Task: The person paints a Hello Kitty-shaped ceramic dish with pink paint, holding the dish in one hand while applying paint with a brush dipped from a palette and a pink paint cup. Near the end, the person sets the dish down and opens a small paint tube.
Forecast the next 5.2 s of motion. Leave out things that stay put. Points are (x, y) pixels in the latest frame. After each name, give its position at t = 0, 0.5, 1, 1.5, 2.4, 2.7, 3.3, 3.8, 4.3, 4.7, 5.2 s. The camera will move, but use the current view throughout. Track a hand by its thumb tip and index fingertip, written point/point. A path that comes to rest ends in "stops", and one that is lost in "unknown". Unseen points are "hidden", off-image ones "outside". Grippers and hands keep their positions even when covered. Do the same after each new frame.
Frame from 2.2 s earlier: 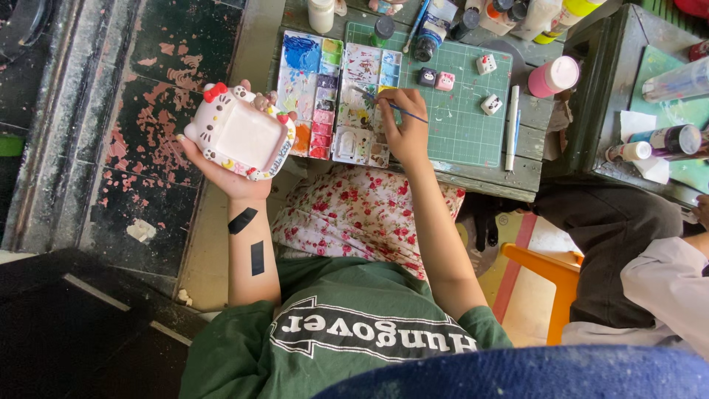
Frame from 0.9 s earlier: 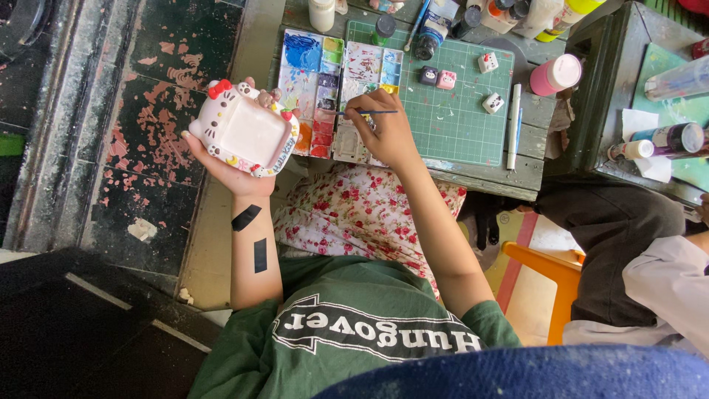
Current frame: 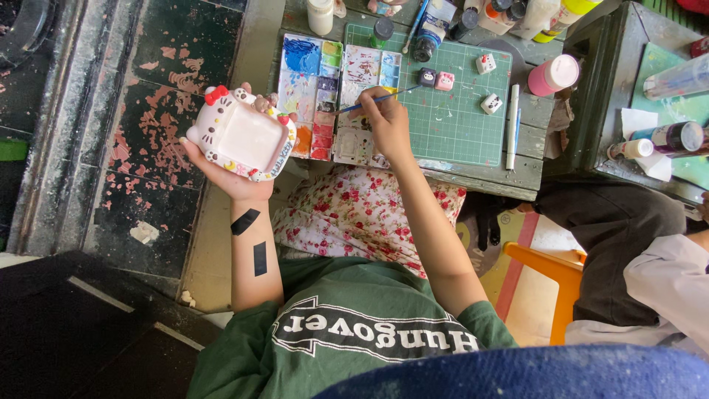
Hello Kitty ceramic dish: (244, 134) (245, 136) (243, 136) (239, 139) (224, 131) (227, 129) (236, 126) stops
blue-handled paintbrush: (374, 100) (359, 116) (356, 108) (350, 98) (353, 78) (359, 82) (349, 96) (369, 89) (395, 88) (356, 131) (363, 122)
left hand: (179, 142)/(224, 91) (179, 144)/(226, 92) (177, 145)/(222, 92) (172, 147)/(221, 94) (161, 137)/(201, 86) (162, 135)/(205, 85) (173, 133)/(225, 90) (176, 134)/(223, 84) (177, 134)/(218, 82) (177, 135)/(220, 84) (175, 135)/(224, 87)
right hand: (358, 86)/(354, 94) (346, 113)/(345, 113) (344, 112)/(346, 111) (337, 105)/(339, 103) (331, 72)/(331, 84) (343, 67)/(338, 80) (337, 100)/(338, 100) (354, 80)/(350, 94) (389, 67)/(379, 79) (347, 128)/(347, 124) (354, 122)/(355, 117)

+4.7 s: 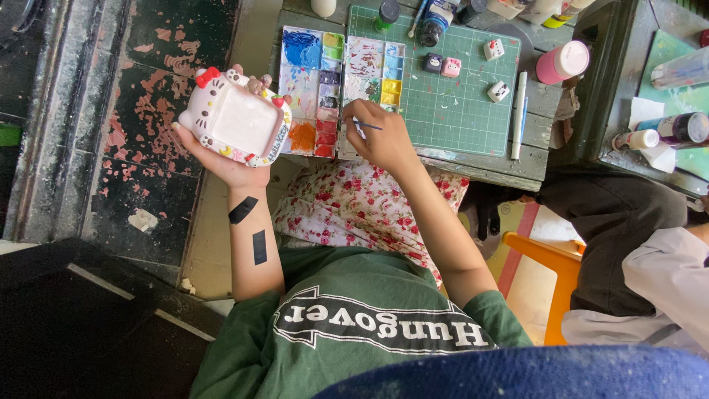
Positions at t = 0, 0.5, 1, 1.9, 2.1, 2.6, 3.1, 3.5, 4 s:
Hello Kitty ceramic dish: (238, 119) (238, 120) (235, 119) (238, 120) (241, 120) (243, 120) (249, 121) (258, 121) (269, 125)
blue-handled paintbrush: (359, 123) (365, 113) (373, 109) (398, 89) (393, 92) (400, 87) (401, 90) (416, 91) (417, 111)
left hand: (171, 128)/(215, 74) (169, 129)/(219, 77) (168, 130)/(209, 75) (171, 130)/(215, 74) (172, 130)/(216, 75) (175, 132)/(217, 77) (180, 130)/(228, 74) (188, 127)/(238, 74) (201, 129)/(244, 77)
right hand: (348, 120)/(349, 116) (356, 114)/(357, 109) (366, 107)/(364, 102) (388, 80)/(387, 81) (382, 85)/(382, 85) (390, 80)/(387, 81) (390, 82)/(388, 82) (398, 87)/(394, 86) (404, 106)/(402, 101)

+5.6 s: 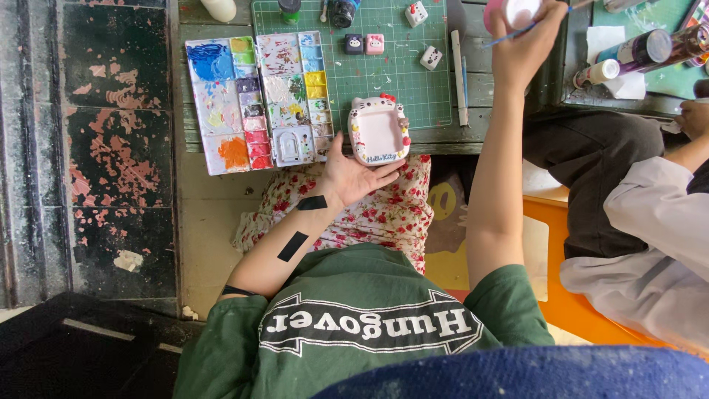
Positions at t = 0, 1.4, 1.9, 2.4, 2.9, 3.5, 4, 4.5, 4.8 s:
blue-handled paintbrush: hidden (373, 214) (371, 174) (381, 160) (359, 215) (448, 137) (474, 157) (460, 142) (469, 144)
pink paint jar: hidden (337, 218) (341, 181) (350, 165) (330, 177) (277, 151) (262, 171) (257, 176) (255, 174)
white jar lid with pink inside: hidden (362, 210) (376, 173) (386, 158) (346, 182) (422, 116) stops
left hand: (339, 126)/(391, 136) (382, 203)/(377, 179) (355, 202)/(345, 166) (329, 156)/(345, 146) (330, 143)/(337, 185) (250, 125)/(290, 128) (232, 146)/(271, 142) (225, 154)/(263, 147) (222, 154)/(259, 146)

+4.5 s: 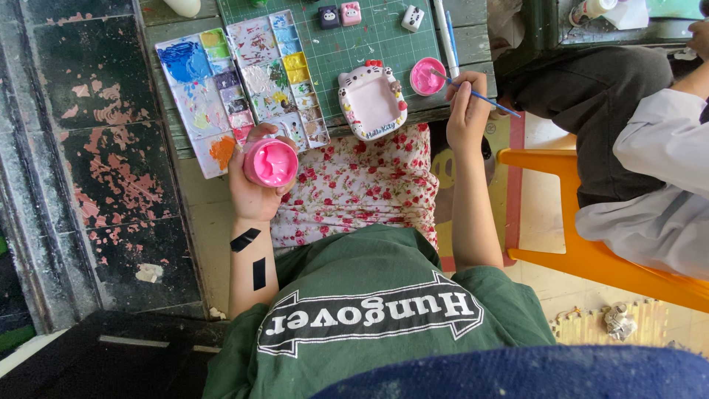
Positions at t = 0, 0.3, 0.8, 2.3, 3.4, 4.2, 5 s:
blue-handled paintbrush: (474, 93) (484, 93) (484, 88) (263, 90) (265, 93) (264, 100) (280, 90)
pink paint jar: (270, 163) (268, 162) (252, 162) (182, 181) (177, 182) (192, 184) (191, 192)
left hand: (236, 144)/(272, 132) (232, 145)/(268, 131) (214, 146)/(251, 132) (140, 178)/(170, 160) (135, 179)/(164, 156) (149, 180)/(178, 156) (149, 186)/(181, 166)
right hand: (466, 76)/(456, 76) (482, 76)/(468, 78) (479, 71)/(465, 72) (248, 88)/(257, 82) (251, 94)/(257, 89) (255, 94)/(257, 88) (261, 91)/(263, 84)

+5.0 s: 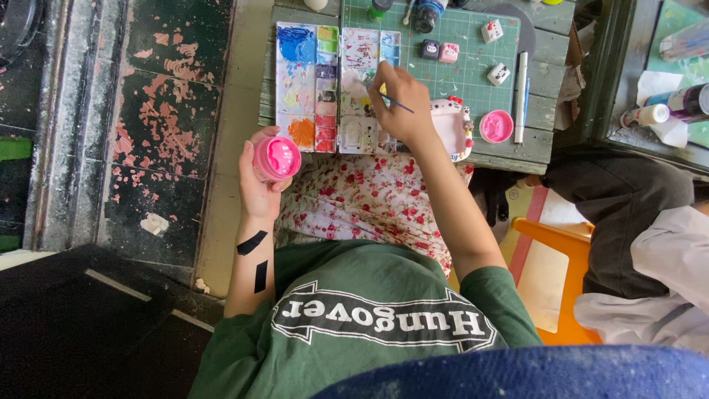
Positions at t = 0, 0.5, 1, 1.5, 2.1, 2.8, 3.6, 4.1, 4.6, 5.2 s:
blue-handled paintbrush: (387, 98) (381, 99) (379, 106) (381, 111) (384, 98) (384, 102) (377, 103) (411, 100) (501, 150) (483, 135)
pink paint jar: (276, 158) (274, 158) (275, 156) (280, 155) (275, 157) (271, 154) (262, 147) (279, 150) (359, 163) (363, 165)
left hand: (245, 141)/(276, 133) (243, 140)/(274, 133) (244, 138)/(276, 133) (249, 139)/(279, 132) (243, 140)/(273, 132) (239, 138)/(269, 132) (226, 133)/(257, 123) (245, 136)/(277, 127) (335, 143)/(363, 148) (340, 145)/(367, 151)
right hand: (369, 93)/(375, 88) (367, 92)/(374, 85) (373, 104)/(378, 98) (380, 111)/(380, 105) (378, 101)/(383, 95) (379, 106)/(386, 101) (371, 103)/(377, 99) (405, 100)/(413, 102) (490, 142)/(492, 141) (471, 130)/(474, 128)

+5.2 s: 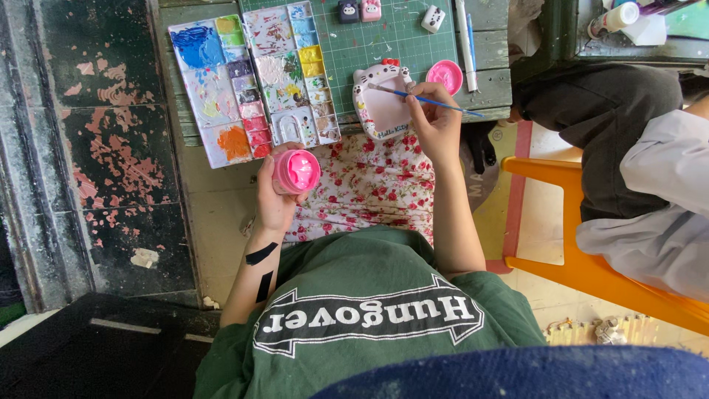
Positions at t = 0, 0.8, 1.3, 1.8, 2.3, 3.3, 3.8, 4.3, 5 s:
Hello Kitty ceramic dish: (383, 100) (383, 100) (383, 100) (383, 100) (383, 100) (443, 146) (426, 173) (348, 172) (349, 169)
blue-handled paintbrush: (424, 100) (424, 100) (429, 95) (439, 100) (456, 120) (486, 179) (483, 195) (501, 183) (414, 185)
pink paint jar: (296, 172) (295, 173) (293, 173) (292, 174) (290, 164) (367, 94) (374, 86) stops
left hand: (265, 155)/(300, 152) (265, 156)/(298, 152) (263, 156)/(298, 151) (263, 157)/(297, 153) (281, 172)/(287, 145) (387, 114)/(355, 56) (351, 142)/(365, 112) (287, 143)/(343, 116) (290, 153)/(338, 117)
right hand: (409, 98)/(412, 94) (413, 96)/(416, 94) (412, 93)/(415, 92) (415, 94)/(420, 92) (443, 112)/(440, 105) (412, 174)/(477, 166) (403, 212)/(471, 184) (527, 206)/(495, 175) (385, 173)/(405, 174)

